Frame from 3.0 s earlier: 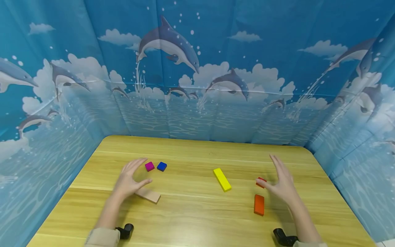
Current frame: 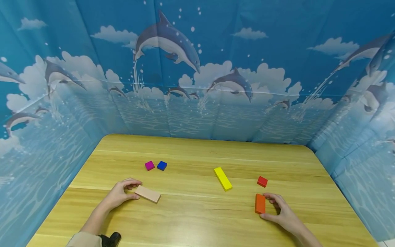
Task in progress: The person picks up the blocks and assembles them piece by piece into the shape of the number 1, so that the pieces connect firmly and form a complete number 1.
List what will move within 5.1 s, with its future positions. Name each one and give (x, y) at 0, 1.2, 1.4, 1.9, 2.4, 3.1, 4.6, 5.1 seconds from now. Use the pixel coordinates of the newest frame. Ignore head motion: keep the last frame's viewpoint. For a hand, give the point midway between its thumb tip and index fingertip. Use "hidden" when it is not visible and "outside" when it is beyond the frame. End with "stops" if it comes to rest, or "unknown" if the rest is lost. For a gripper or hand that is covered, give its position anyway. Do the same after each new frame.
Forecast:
natural wood rectangular block: (147, 194) (147, 196) (147, 197) (153, 196) (166, 197) (183, 204) (206, 220) (207, 222)
left hand: (148, 189) (147, 193) (147, 194) (152, 194) (165, 197) (181, 205) (203, 221) (205, 223)

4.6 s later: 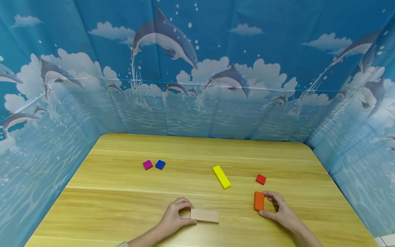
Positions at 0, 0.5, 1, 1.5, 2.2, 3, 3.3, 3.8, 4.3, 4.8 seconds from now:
orange rectangular block: (259, 201) (259, 201) (259, 201) (259, 201) (259, 201) (258, 201) (259, 201) (256, 197) (248, 193) (237, 191)
right hand: (267, 201) (267, 201) (267, 201) (267, 201) (267, 201) (266, 200) (266, 200) (264, 196) (256, 194) (245, 191)

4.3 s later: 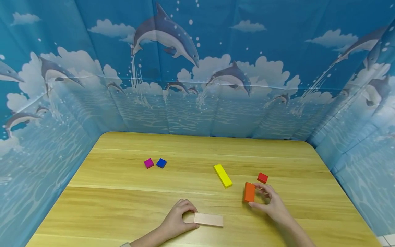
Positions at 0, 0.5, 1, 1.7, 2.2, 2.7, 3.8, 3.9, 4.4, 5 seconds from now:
orange rectangular block: (249, 192) (239, 190) (229, 189) (219, 191) (214, 195) (211, 199) stops
right hand: (257, 193) (247, 191) (237, 190) (227, 191) (221, 195) (218, 198) stops

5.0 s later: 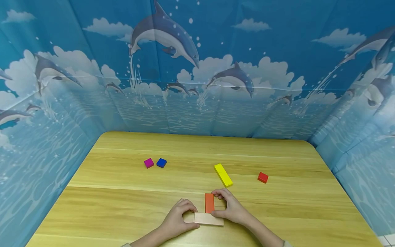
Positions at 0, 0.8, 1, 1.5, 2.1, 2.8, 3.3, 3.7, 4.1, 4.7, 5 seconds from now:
right hand: (217, 203) (217, 204) (217, 203) (225, 193) (234, 177) (234, 173) (232, 173) stops

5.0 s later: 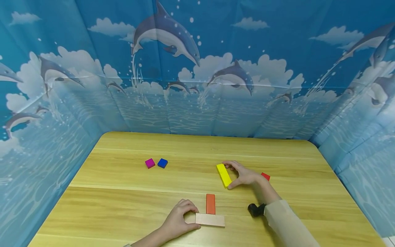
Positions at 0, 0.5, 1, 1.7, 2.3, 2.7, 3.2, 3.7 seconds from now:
long yellow block: (225, 176) (224, 176) (224, 176) (224, 175) (220, 172) (215, 175) (211, 178) (210, 177)
right hand: (231, 174) (231, 174) (232, 174) (231, 174) (228, 172) (223, 175) (218, 177) (217, 177)

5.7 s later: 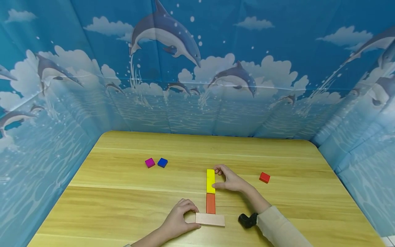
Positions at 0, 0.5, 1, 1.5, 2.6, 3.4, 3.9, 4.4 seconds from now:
right hand: (218, 177) (219, 179) (219, 180) (225, 172) (269, 172) (274, 178) stops

